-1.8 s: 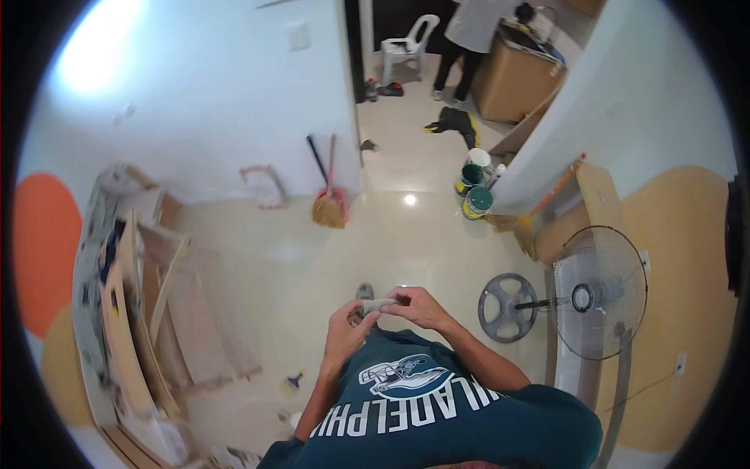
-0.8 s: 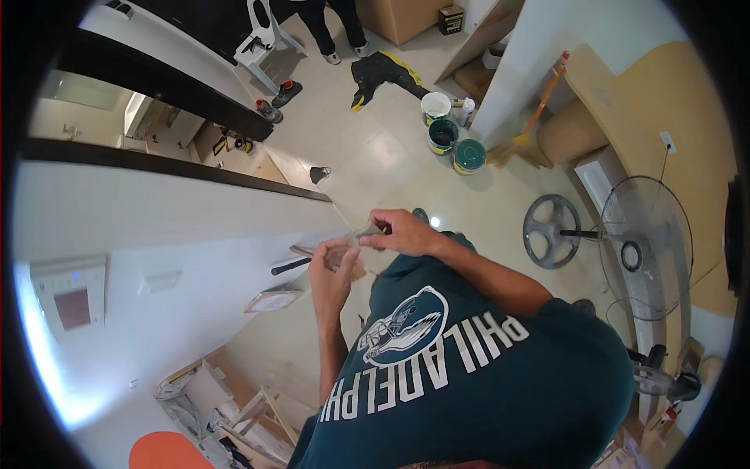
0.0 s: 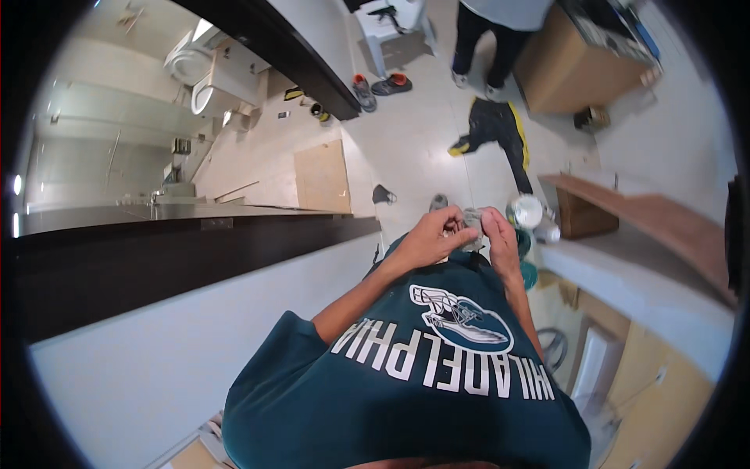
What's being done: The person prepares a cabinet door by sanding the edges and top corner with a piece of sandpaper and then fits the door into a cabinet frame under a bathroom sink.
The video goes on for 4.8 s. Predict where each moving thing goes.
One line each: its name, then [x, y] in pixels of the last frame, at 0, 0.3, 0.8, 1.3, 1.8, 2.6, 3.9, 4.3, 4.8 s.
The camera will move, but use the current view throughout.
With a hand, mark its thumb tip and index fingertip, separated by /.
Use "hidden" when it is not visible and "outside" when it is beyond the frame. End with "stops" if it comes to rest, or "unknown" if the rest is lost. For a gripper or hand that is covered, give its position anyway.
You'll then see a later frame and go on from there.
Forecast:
small worn grey sandpaper piece: [471, 223] [441, 143] [382, 47] [303, 33] [234, 105] hidden hidden hidden hidden
small dark sanding block: hidden hidden hidden [329, 82] [238, 141] [167, 154] [130, 187] [137, 191] [146, 195]
left hand: [473, 232]/[458, 234] [449, 152]/[435, 159] [384, 48]/[386, 57] [308, 76]/[324, 81] [233, 139]/[232, 144] [160, 159]/[164, 160] [127, 191]/[131, 187] [125, 189]/[129, 183] [144, 193]/[146, 194]
right hand: [479, 217]/[471, 220] [446, 131]/[441, 140] [386, 38]/[383, 50] [298, 32]/[301, 38] [228, 117]/[237, 113] [168, 150]/[173, 153] [135, 174]/[141, 172] [130, 181]/[134, 179] [153, 193]/[156, 193]

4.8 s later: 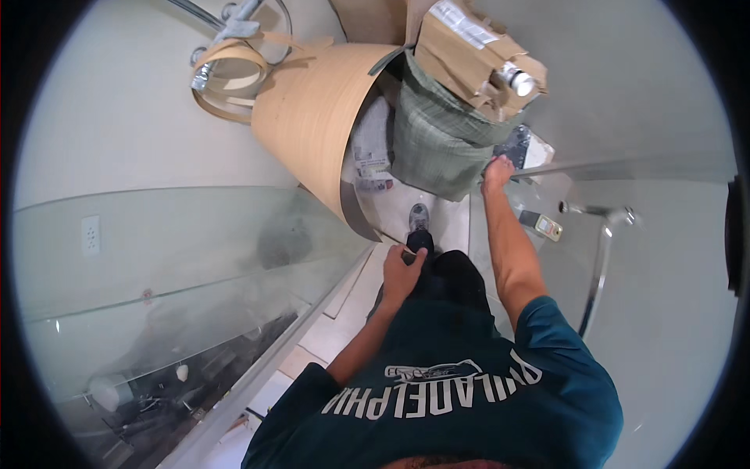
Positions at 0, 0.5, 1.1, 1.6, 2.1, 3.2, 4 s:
small dark sanding block: [408, 257] [417, 267] [419, 255] [419, 244] [417, 246] [397, 236] hidden
left hand: [427, 249]/[412, 255] [423, 265]/[411, 264] [426, 251]/[418, 252] [425, 241]/[416, 241] [422, 243]/[413, 244] [410, 230]/[403, 232] [372, 303]/[382, 309]
right hand: [501, 156]/[499, 158] [507, 144]/[505, 148] [498, 142]/[499, 145] [496, 138]/[497, 140] [508, 151]/[509, 154] [514, 149]/[510, 152] [456, 228]/[452, 210]

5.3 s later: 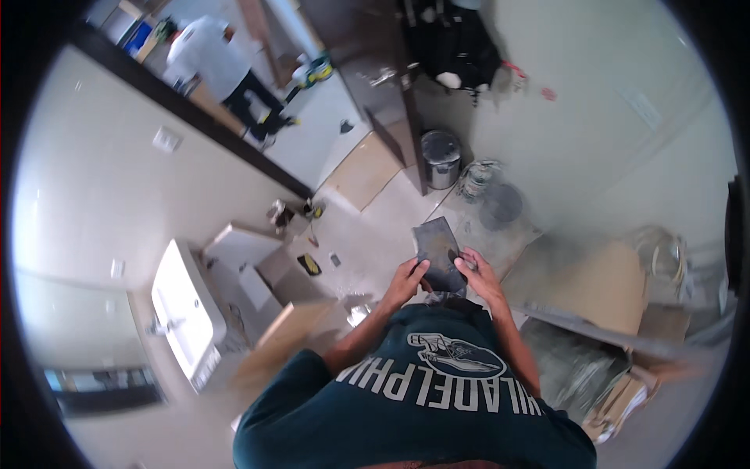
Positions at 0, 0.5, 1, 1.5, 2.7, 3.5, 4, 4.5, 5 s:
small worn grey sandpaper piece: hidden hidden hidden [343, 209] [299, 77] [233, 83] [235, 58] [234, 60] [239, 55]
large stained folded sandpaper sheet: [439, 253] [448, 231] [379, 211] [326, 228] [284, 88] [227, 98] [230, 70] [230, 73] [230, 63]
left hand: [428, 262]/[432, 267] [437, 259]/[426, 259] [386, 226]/[361, 229] [319, 239]/[323, 245] [274, 99]/[279, 103] [233, 104]/[234, 106] [232, 78]/[233, 82] [231, 80]/[233, 82] [223, 68]/[225, 71]
right hand: [460, 259]/[465, 249] [466, 232]/[465, 230] [395, 212]/[397, 204] [332, 224]/[337, 216] [288, 84]/[293, 85] [229, 87]/[231, 88] [233, 65]/[234, 63] [230, 65]/[232, 63] [232, 59]/[237, 58]

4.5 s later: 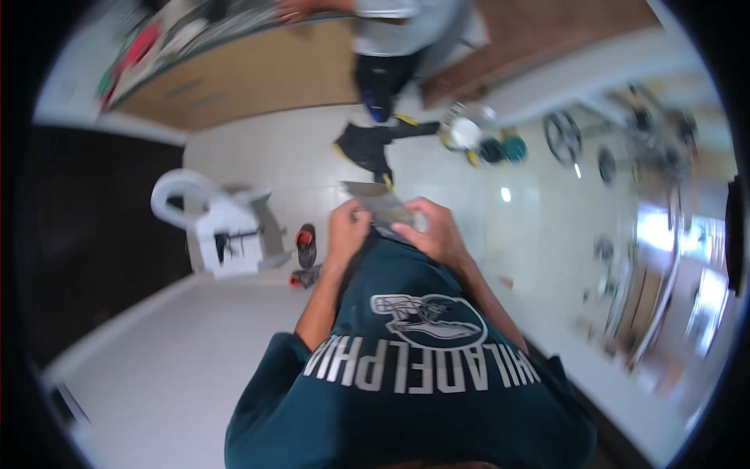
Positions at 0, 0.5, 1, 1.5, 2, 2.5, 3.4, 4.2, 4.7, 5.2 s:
small worn grey sandpaper piece: [418, 220] [440, 208] [521, 250] [579, 290] [606, 301] [635, 293] [635, 354] [627, 377] [611, 399] [570, 438]
small dark sanding block: hidden hidden [485, 180] [569, 223] [609, 246] [639, 239] [645, 313] hidden hidden hidden
large stained folded sandpaper sheet: [380, 206] [404, 182] [504, 218] [571, 261] [606, 273] [634, 268] [638, 330] [633, 368] [617, 393] [580, 432]
left hand: [367, 213]/[368, 213] [381, 168]/[379, 170] [506, 203]/[502, 200] [582, 244]/[577, 243] [622, 259]/[618, 257] [643, 256]/[642, 253] [644, 324]/[644, 321] [641, 365]/[642, 361] [625, 391]/[624, 390] [590, 430]/[589, 428]
right hand: [399, 230]/[408, 212] [421, 204]/[430, 197] [515, 238]/[517, 233] [579, 278]/[575, 278] [606, 285]/[602, 290] [639, 282]/[635, 283] [640, 348]/[637, 346] [633, 373]/[629, 372] [615, 398]/[612, 396] [576, 436]/[573, 433]

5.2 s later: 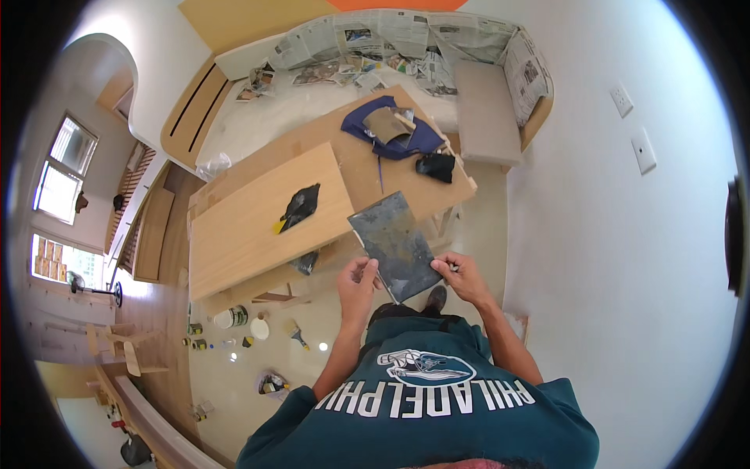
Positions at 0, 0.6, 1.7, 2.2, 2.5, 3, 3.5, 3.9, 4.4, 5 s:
small worn grey sandpaper piece: [452, 267] [441, 194] [470, 163] [472, 151] [462, 145] [388, 186] [373, 427] [278, 419] [195, 387] [144, 337]
large stained folded sandpaper sheet: [395, 246] [377, 204] [372, 205] [372, 205] [372, 205] [372, 205] [372, 205] hidden hidden hidden
dark sandpaper sheet with tan backing: [386, 124] [386, 124] [381, 114] [360, 122] [395, 121] [400, 144] hidden hidden hidden hidden
left hand: [373, 261]/[374, 264] [375, 196]/[357, 182] [374, 147]/[366, 144] [348, 161]/[344, 161] [378, 158]/[367, 165] [404, 319]/[384, 322] [382, 432]/[372, 430] [282, 428]/[280, 426] [193, 395]/[194, 391] [141, 338]/[144, 336]
right hand: [432, 266]/[432, 268] [429, 193]/[430, 191] [462, 167]/[452, 160] [462, 153]/[457, 150] [456, 147]/[451, 150] [382, 181]/[369, 186] [371, 429]/[358, 432] [270, 416]/[263, 415] [192, 376]/[189, 383] [143, 336]/[145, 335]

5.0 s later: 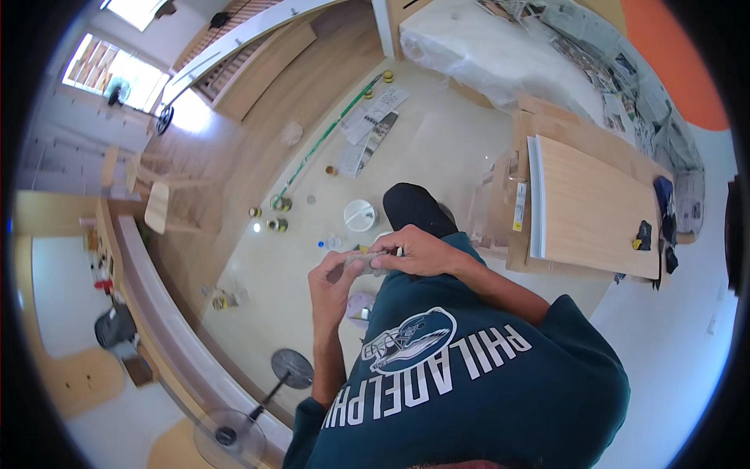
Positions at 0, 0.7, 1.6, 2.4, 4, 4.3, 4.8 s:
small worn grey sandpaper piece: [366, 261] [377, 33] hidden hidden hidden hidden hidden
small mottled grey sanding block: hidden [458, 16] [458, 16] [457, 18] [506, 72] [516, 53] [524, 43]
left hand: [360, 262]/[359, 256] [367, 18]/[374, 24] [451, 34]/[442, 26] [475, 37]/[476, 40] [447, 19]/[447, 20] [513, 46]/[511, 54] [527, 39]/[525, 45]
right hand: [377, 264]/[369, 257] [437, 61]/[439, 64] [466, 67]/[466, 71] [455, 19]/[460, 19] [500, 73]/[502, 74] [517, 54]/[519, 59] [523, 45]/[529, 49]

